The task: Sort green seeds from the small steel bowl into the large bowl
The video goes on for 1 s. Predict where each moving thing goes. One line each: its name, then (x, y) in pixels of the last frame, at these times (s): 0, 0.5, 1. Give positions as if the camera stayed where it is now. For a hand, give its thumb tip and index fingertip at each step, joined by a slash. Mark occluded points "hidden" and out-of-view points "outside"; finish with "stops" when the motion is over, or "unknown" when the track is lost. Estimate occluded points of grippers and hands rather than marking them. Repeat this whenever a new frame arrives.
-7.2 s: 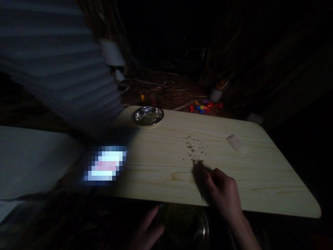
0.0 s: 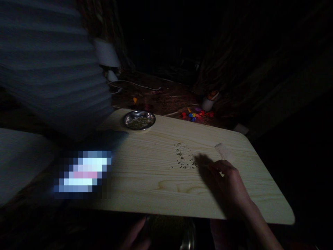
clear plastic scraper card: (205, 169) (201, 170) (201, 175)
right hand: (211, 169)/(207, 168) (209, 173)/(204, 172) (206, 177)/(202, 178)

